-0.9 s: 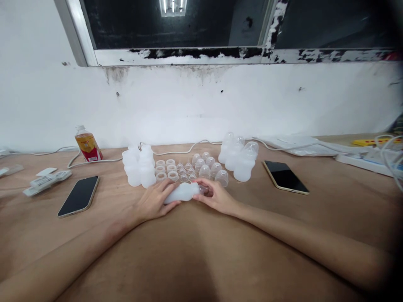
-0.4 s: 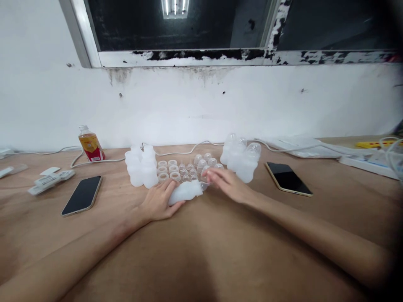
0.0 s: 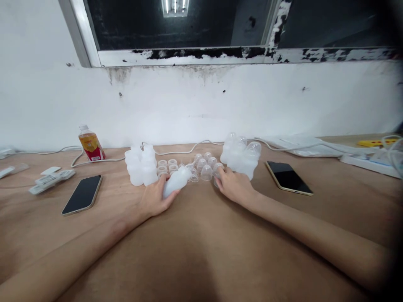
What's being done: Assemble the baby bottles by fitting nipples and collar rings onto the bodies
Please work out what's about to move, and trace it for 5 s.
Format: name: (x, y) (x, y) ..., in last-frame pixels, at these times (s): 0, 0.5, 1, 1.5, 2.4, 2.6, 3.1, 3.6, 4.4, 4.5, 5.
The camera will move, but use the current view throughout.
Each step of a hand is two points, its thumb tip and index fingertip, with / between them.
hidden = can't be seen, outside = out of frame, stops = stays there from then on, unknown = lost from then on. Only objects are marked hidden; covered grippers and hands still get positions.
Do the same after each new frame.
frosted white baby bottle: (176, 182) (175, 180) (176, 181) (179, 184) (181, 187) (180, 190) (193, 194) (263, 184) (265, 176) stops
clear dome bottle cap: (218, 179) (199, 178) (201, 172) (199, 174) (201, 177) (200, 180) (213, 168) (272, 160) (274, 157) (276, 156) (274, 159)
left hand: (177, 189)/(172, 179) (177, 187)/(172, 177) (177, 187)/(172, 178) (178, 192)/(175, 181) (181, 193)/(179, 185) (182, 192)/(180, 189) (186, 188)/(191, 190) (190, 200)/(190, 199) (188, 203)/(190, 200) (187, 204)/(189, 200) (180, 214)/(182, 188)
right hand: (217, 177)/(220, 172) (203, 179)/(200, 173) (209, 172)/(208, 169) (207, 174)/(207, 170) (202, 182)/(197, 170) (202, 186)/(196, 173) (215, 176)/(205, 165) (260, 158)/(273, 161) (262, 156)/(277, 156) (261, 155)/(274, 150) (190, 212)/(181, 193)

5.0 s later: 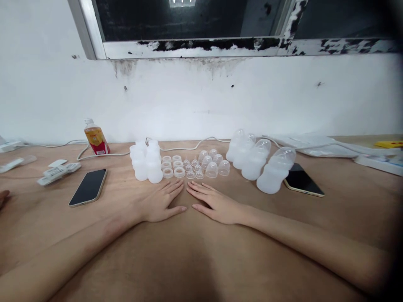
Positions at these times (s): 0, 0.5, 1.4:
white collar ring: (179, 173) (179, 173) (182, 183)
clear silicone nipple: (199, 174) (199, 174) (194, 185)
left hand: (184, 210)/(186, 185) (185, 210)/(186, 186) (185, 188)/(185, 178)
right hand: (194, 209)/(185, 190) (195, 208)/(186, 190) (193, 187)/(191, 184)

